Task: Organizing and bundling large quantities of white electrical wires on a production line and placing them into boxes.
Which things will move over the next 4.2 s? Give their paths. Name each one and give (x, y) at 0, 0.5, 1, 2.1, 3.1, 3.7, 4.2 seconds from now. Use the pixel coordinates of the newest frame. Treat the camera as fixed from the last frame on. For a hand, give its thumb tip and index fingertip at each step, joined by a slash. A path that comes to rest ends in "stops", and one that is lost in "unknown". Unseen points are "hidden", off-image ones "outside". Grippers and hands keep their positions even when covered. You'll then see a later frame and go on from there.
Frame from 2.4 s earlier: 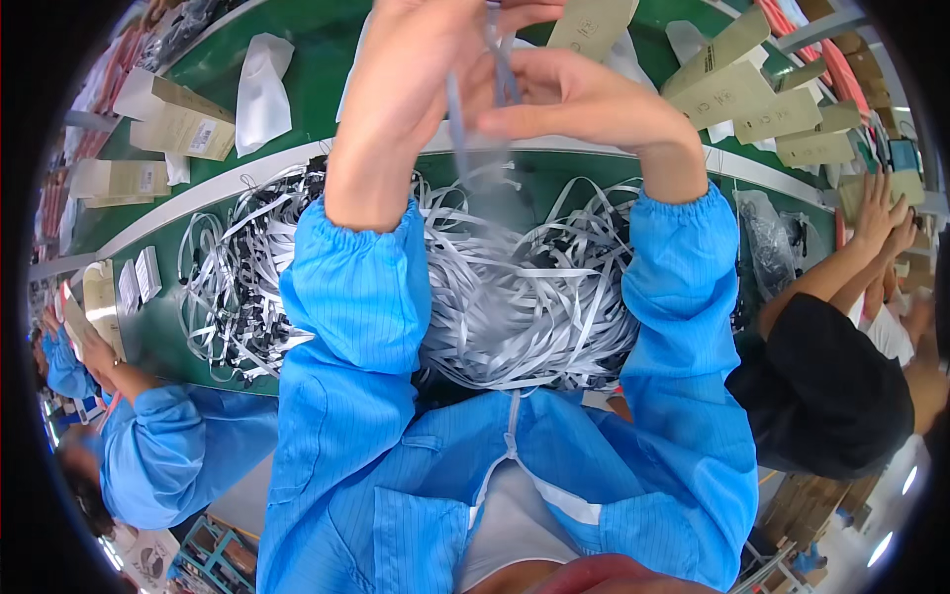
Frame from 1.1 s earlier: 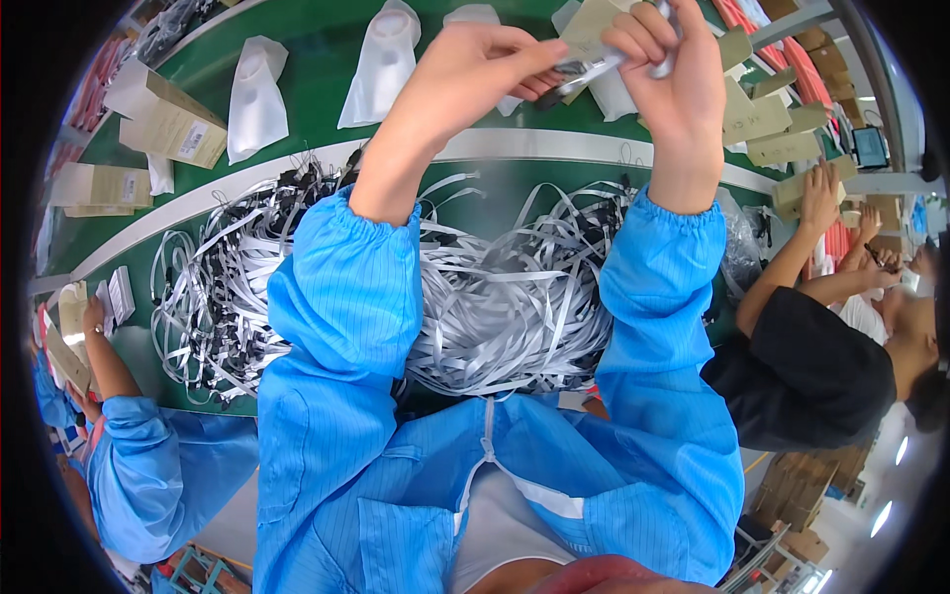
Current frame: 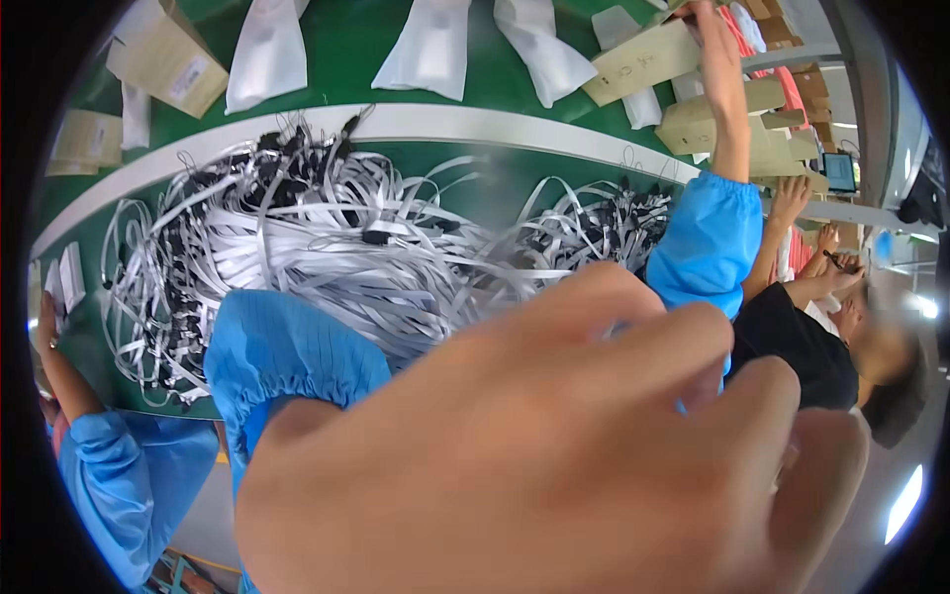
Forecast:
large bundle of white straps with red tie: hidden hidden (306, 442) (306, 442) (306, 442) (306, 442) (322, 430)
clear plastic bag: hidden hidden (333, 542) (340, 424) (355, 439) (337, 447) (352, 433)
left hand: (626, 418)/(702, 359) (727, 424)/(744, 387) (233, 530)/(220, 516) (315, 435)/(292, 443) (352, 482)/(348, 483) (358, 462)/(355, 457) (357, 442)/(353, 440)
right hand: (707, 13)/(694, 16) (809, 90)/(759, 60) (390, 223)/(422, 211) (534, 283)/(534, 197) (476, 324)/(465, 200) (385, 445)/(382, 436) (379, 422)/(382, 415)

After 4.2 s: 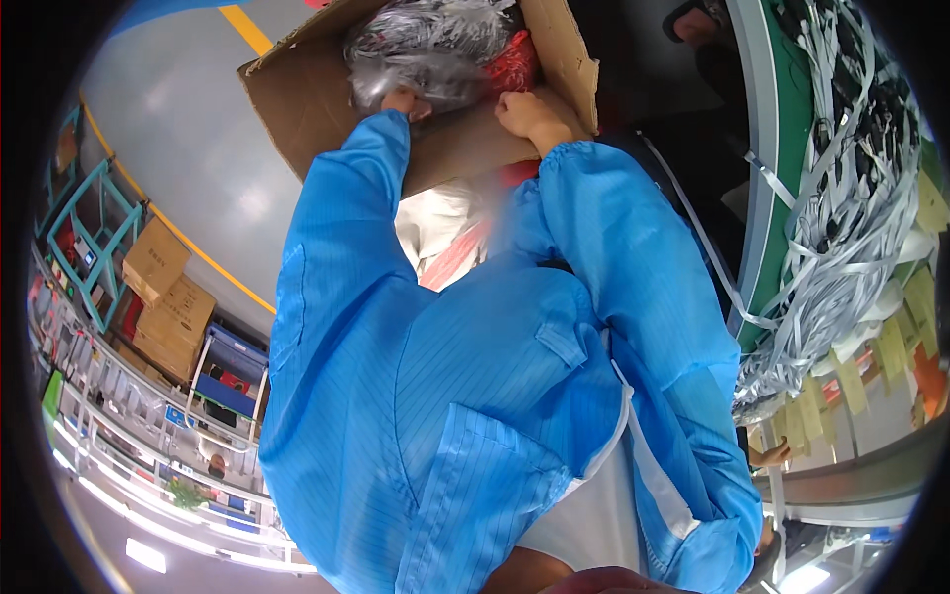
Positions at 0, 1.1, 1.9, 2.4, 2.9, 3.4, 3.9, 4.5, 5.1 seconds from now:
large bundle of white straps with red tie: (433, 42) (437, 49) (332, 130) (68, 278) (668, 402) (706, 561) (912, 347) stops
clear plastic bag: (416, 74) (405, 88) (436, 90) (496, 70) stops
left hand: (422, 87)/(417, 81) (388, 125)/(375, 126) unknown
right hand: (497, 108)/(502, 106) (500, 101)/(508, 99) (472, 85)/(468, 19) (263, 130)/(250, 82) (576, 582)/(603, 579) (714, 553)/(738, 542) (843, 418)/(848, 413) (708, 391)/(727, 387) (798, 424)/(795, 427)

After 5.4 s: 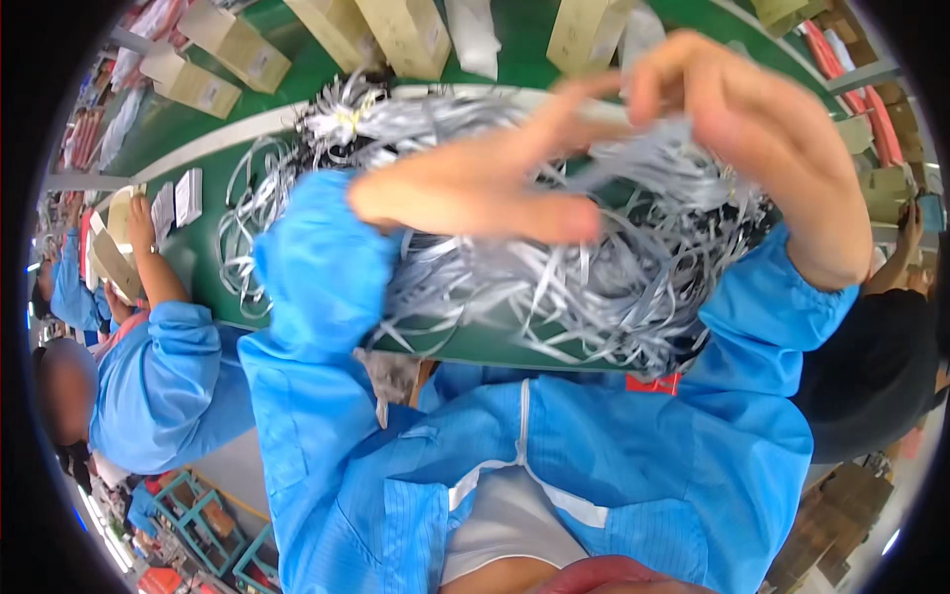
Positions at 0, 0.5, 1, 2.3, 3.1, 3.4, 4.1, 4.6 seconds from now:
white lanyard with black clip: (638, 148) outside outside outside outside hidden hidden hidden
left hand: (587, 237)/(621, 78) outside/(631, 22) outside (358, 161)/outside outside unknown
right hand: (729, 142)/(737, 169) (767, 19)/outside outside outside outside outside (566, 155)/(568, 137) (559, 195)/(558, 169)

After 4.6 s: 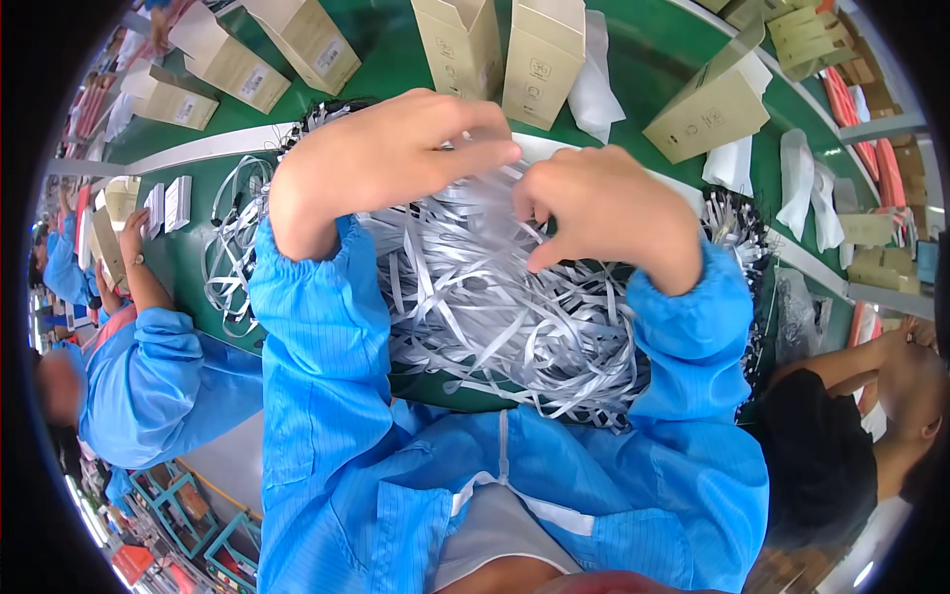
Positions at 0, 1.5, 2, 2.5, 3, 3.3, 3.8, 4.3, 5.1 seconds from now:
white lanyard with black clip: (512, 175) (553, 97) (623, 99) (656, 48) (799, 58) (690, 8) (688, 71) (681, 127) (739, 107)
white lanyard with black clip: hidden hidden hidden hidden hidden (534, 212) (556, 217) (554, 231) (550, 219)
left hand: (506, 159)/(499, 150) outside/(488, 2) outside/(576, 25) (571, 51)/(564, 49) (511, 215)/(534, 185) (501, 188)/(513, 179) (518, 154)/(532, 144) (516, 154)/(531, 144) (508, 154)/(522, 143)
right hand: (537, 249)/(539, 222) (592, 31)/(587, 60) (500, 100)/(524, 122) unknown

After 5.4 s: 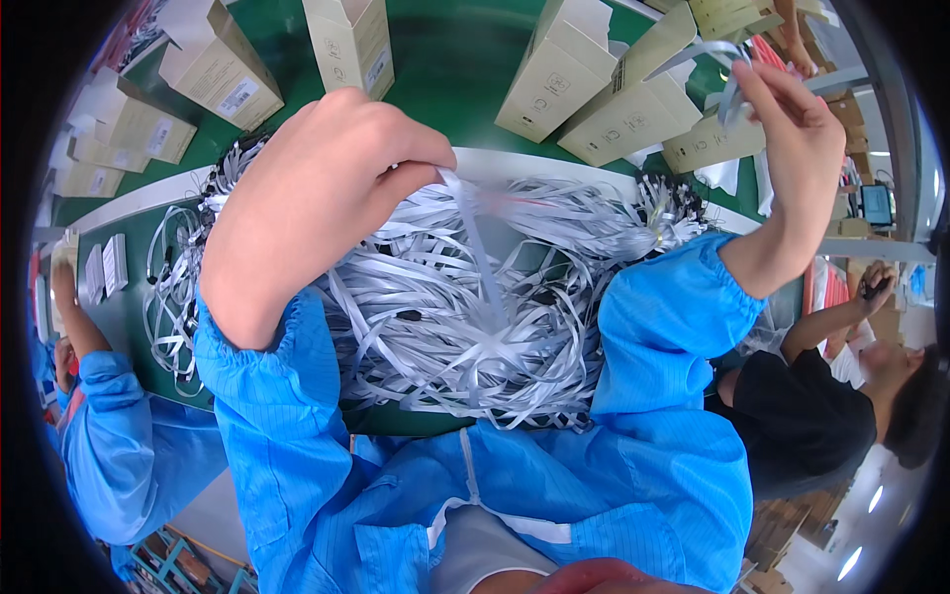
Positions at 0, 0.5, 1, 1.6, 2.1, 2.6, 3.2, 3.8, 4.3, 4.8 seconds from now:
white lanyard with black clip: (720, 67) (671, 92) hidden hidden hidden hidden hidden hidden hidden hidden
white lanyard with black clip: (472, 230) (470, 238) (488, 211) (291, 97) (534, 72) (447, 38) (472, 60) (792, 94) (758, 38) (687, 72)
open beige carton: (557, 71) (557, 71) (557, 71) (557, 71) (557, 71) (557, 71) (557, 71) (557, 71) (557, 71) (689, 125)
left hand: (424, 169)/(440, 152) (412, 181)/(440, 159) (425, 114)/(458, 97) unknown
right hand: (740, 74)/(743, 73) (665, 96)/(658, 86) (727, 103)/(717, 74) (522, 139)/(479, 139) (595, 59)/(581, 38) (506, 55)/(492, 43) (441, 99)/(433, 55) (825, 98)/(831, 77) (779, 32)/(783, 24) (713, 64)/(709, 44)

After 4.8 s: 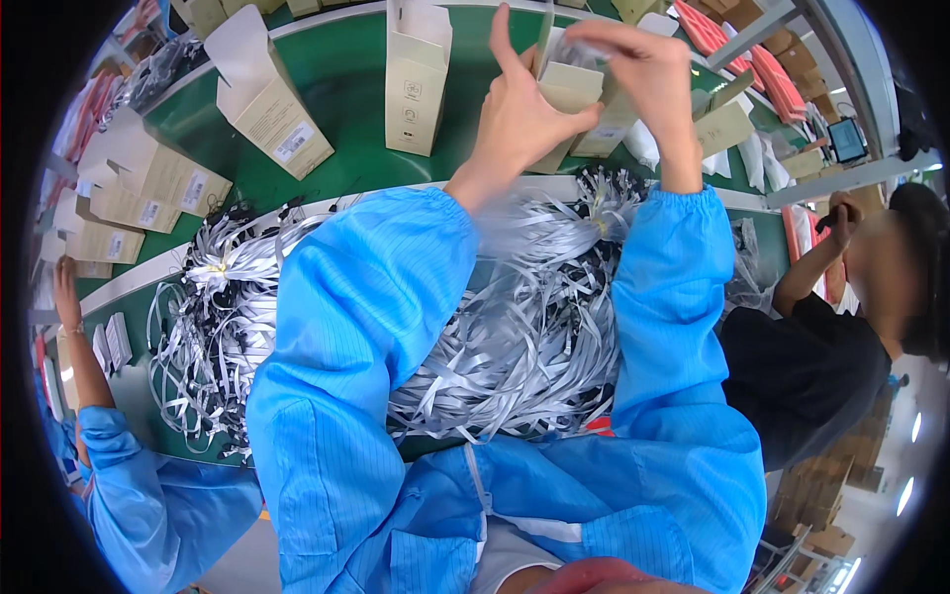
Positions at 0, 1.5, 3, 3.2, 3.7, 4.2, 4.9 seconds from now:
white lanyard with black clip: hidden hidden (382, 99) (481, 69) (613, 23) hidden hidden
open beige carton: (564, 101) (581, 127) hidden hidden hidden hidden hidden
left hand: (603, 108)/(509, 12) (574, 129)/(538, 69) (303, 13)/(367, 30) (359, 40)/(391, 50) (460, 214)/(447, 187) (422, 202)/(398, 188) (550, 124)/(486, 3)
right hand: (605, 35)/(596, 17) (724, 68)/(729, 68) (379, 133)/(373, 129) outside/(481, 18) outside outside (656, 93)/(684, 57)

